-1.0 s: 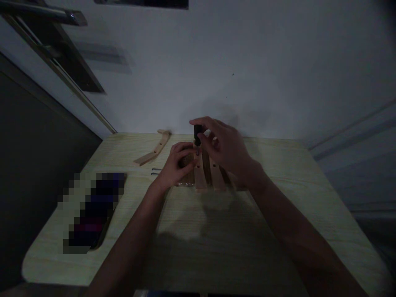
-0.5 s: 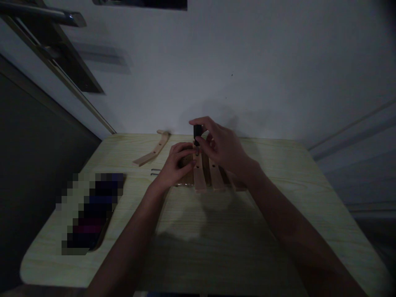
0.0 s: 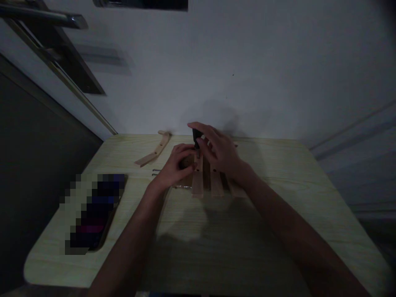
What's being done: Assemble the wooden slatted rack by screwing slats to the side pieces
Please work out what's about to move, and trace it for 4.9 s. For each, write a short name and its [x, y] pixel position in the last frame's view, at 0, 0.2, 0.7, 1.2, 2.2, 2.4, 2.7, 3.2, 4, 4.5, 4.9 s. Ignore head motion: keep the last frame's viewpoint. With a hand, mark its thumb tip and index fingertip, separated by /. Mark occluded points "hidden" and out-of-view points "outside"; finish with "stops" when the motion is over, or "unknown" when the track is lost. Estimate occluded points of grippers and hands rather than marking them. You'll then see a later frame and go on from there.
right hand: [198, 141]/[186, 127] [198, 144]/[184, 130] [200, 148]/[185, 132] [197, 144]/[189, 131] [197, 143]/[188, 128] [200, 141]/[187, 129] [198, 141]/[190, 128] [196, 146]/[189, 131] [194, 146]/[190, 130] [199, 145]/[194, 126] [197, 145]/[191, 131]

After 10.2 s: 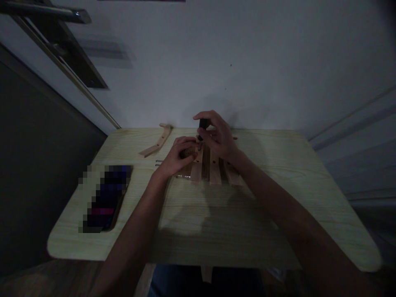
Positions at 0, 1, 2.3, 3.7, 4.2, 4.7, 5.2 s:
right hand: [196, 131]/[193, 121] [196, 133]/[192, 123] [195, 134]/[193, 124] [199, 132]/[192, 121] [194, 135]/[195, 120] [206, 130]/[192, 116] [204, 130]/[192, 118]

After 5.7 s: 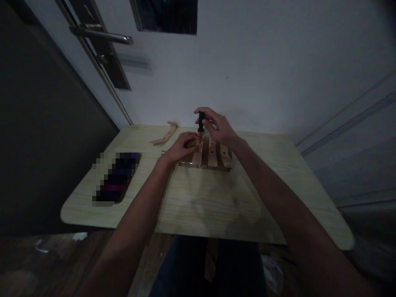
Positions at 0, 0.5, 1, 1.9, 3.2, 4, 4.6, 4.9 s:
right hand: [201, 121]/[193, 114] [198, 121]/[193, 115] [201, 123]/[193, 115] [203, 121]/[195, 112] [200, 120]/[199, 114] [202, 120]/[203, 117] [202, 119]/[204, 115] [201, 119]/[200, 115]

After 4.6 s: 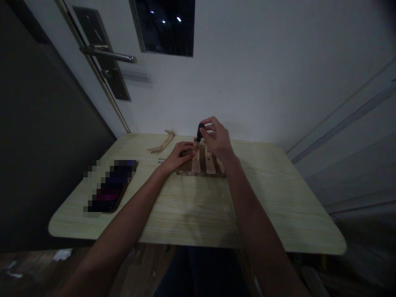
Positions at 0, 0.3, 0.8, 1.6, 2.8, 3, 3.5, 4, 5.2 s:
right hand: [199, 129]/[201, 126] [197, 129]/[197, 125] [197, 128]/[195, 125] [196, 126]/[198, 125] [191, 129]/[198, 127] [192, 126]/[197, 125] [194, 128]/[197, 129] [198, 131]/[197, 131] [199, 138]/[197, 130]

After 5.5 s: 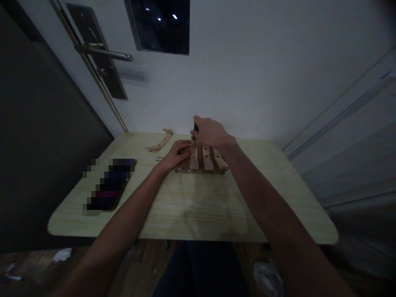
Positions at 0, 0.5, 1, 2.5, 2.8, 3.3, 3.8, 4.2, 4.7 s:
right hand: [193, 132]/[195, 126] [194, 129]/[193, 124] [191, 132]/[193, 124] [194, 128]/[199, 127] [195, 128]/[196, 122] [195, 131]/[198, 129] [191, 125]/[195, 122] [190, 124]/[196, 124] [193, 126]/[196, 125]

